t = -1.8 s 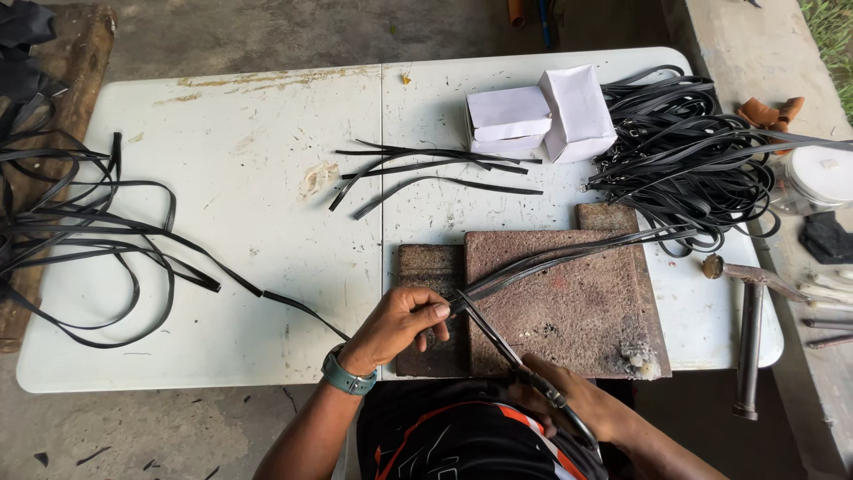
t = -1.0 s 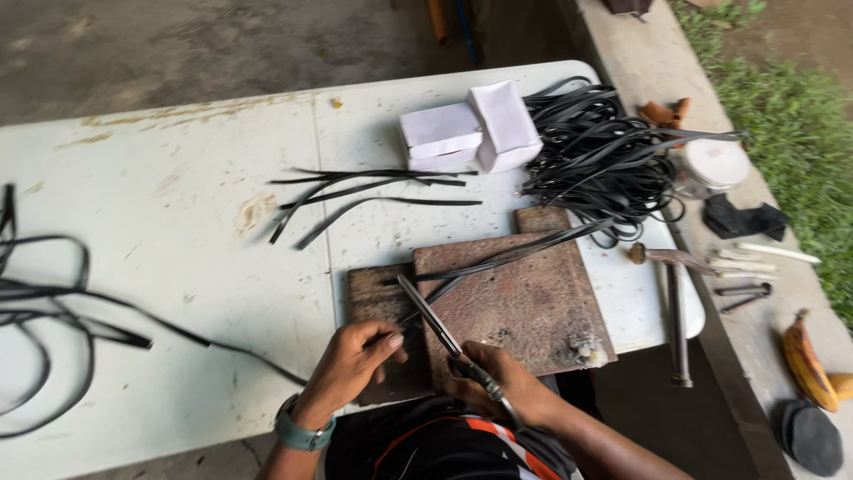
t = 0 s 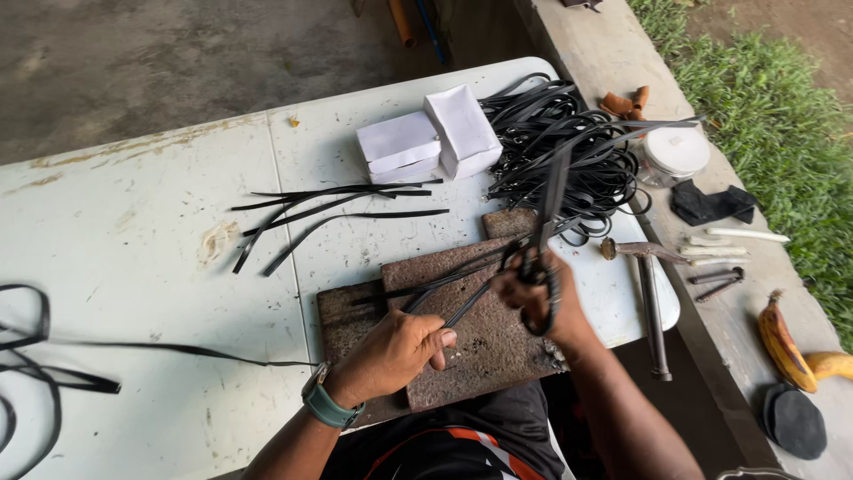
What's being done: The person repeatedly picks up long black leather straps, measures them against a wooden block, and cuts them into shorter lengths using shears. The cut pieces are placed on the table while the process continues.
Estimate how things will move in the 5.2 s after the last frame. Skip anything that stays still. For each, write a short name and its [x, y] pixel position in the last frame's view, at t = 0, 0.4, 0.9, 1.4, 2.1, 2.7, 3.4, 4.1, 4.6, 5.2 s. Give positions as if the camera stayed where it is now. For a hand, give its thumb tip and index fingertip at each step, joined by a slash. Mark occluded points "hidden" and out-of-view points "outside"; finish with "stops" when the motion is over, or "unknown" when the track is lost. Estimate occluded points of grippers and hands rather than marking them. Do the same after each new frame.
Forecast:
large metal shears: [541, 244] [618, 192] [639, 173] [477, 392] [440, 374] [434, 372] [420, 375] [615, 208] [654, 153] [504, 393]
long black leather strap: [273, 363] [273, 374] [215, 389] [213, 388] [215, 397] [215, 395] [217, 400] [278, 356] [243, 409] [250, 389]
left hand: [452, 334]/[436, 356] [412, 355]/[390, 377] [364, 334]/[361, 344] [355, 332]/[364, 340] [364, 354]/[370, 363] [359, 355]/[368, 366] [361, 368]/[364, 375] [403, 375]/[399, 381] [386, 347]/[384, 353] [386, 327]/[391, 331]
right hand: [523, 284]/[512, 266] [573, 221]/[594, 209] [611, 190]/[643, 187] [478, 414]/[466, 389] [430, 393]/[449, 354] [422, 390]/[442, 354] [409, 408]/[428, 395] [583, 243]/[585, 232] [623, 164]/[648, 156] [504, 408]/[492, 381]

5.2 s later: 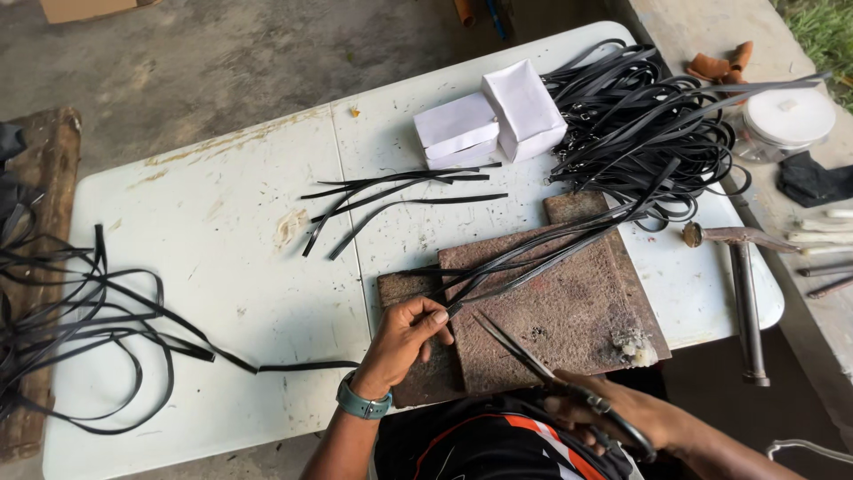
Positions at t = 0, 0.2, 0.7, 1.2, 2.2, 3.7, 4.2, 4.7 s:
large metal shears: [566, 387] [537, 379] [508, 366] [511, 302] [762, 126] [505, 317] [670, 229] [811, 150]
long black leather strap: [320, 365] [317, 359] [313, 361] [321, 356] [318, 324] [313, 349] [293, 338] [300, 342]
left hand: [444, 314]/[449, 318] [447, 326]/[456, 324] [443, 331]/[455, 324] [466, 346]/[465, 349] [439, 310]/[439, 314] [451, 356]/[443, 364] [426, 348]/[414, 357] [420, 327]/[423, 323]
right hand: [566, 403]/[554, 373] [527, 395]/[526, 364] [494, 377]/[513, 381] [481, 339]/[491, 324] [725, 149]/[766, 147] [466, 355]/[485, 341] [653, 249]/[654, 238] [734, 162]/[760, 157]

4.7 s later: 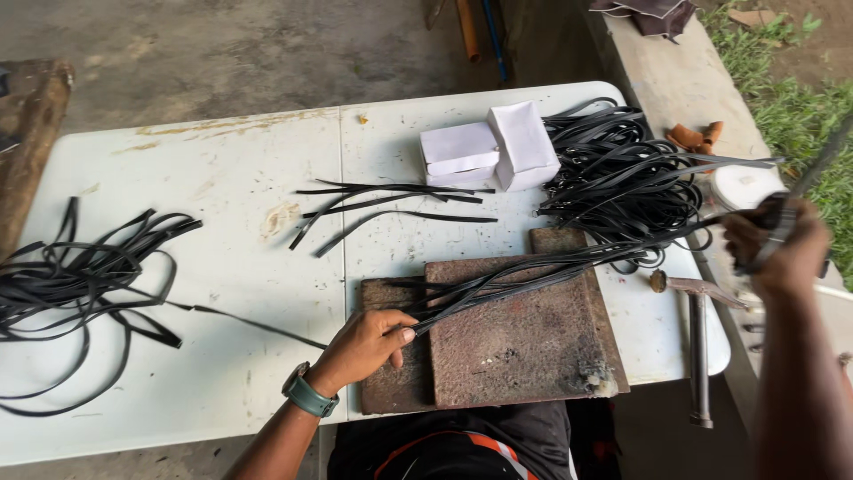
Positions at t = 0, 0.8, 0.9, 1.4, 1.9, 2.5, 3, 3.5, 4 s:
large metal shears: [789, 211] [511, 397] [504, 385] [499, 377] [523, 331] [734, 200] [691, 171] [535, 397] [483, 373]
long black leather strap: [287, 333] [295, 330] [297, 339] [299, 339] [305, 348] [308, 313] [295, 336] stops
left hand: [411, 332]/[413, 329] [424, 323]/[431, 328] [428, 331]/[437, 331] [434, 340]/[445, 333] [454, 379]/[449, 383] [430, 342]/[426, 349] [420, 324]/[423, 320] [413, 317]/[417, 320] [425, 328]/[432, 324]
right hand: [721, 212]/[744, 211] [500, 415]/[506, 398] [496, 405]/[500, 379] [500, 400]/[504, 364] [488, 361]/[495, 342] [680, 220]/[715, 213] [666, 189]/[702, 189] [528, 417]/[520, 406] [477, 394]/[487, 363]

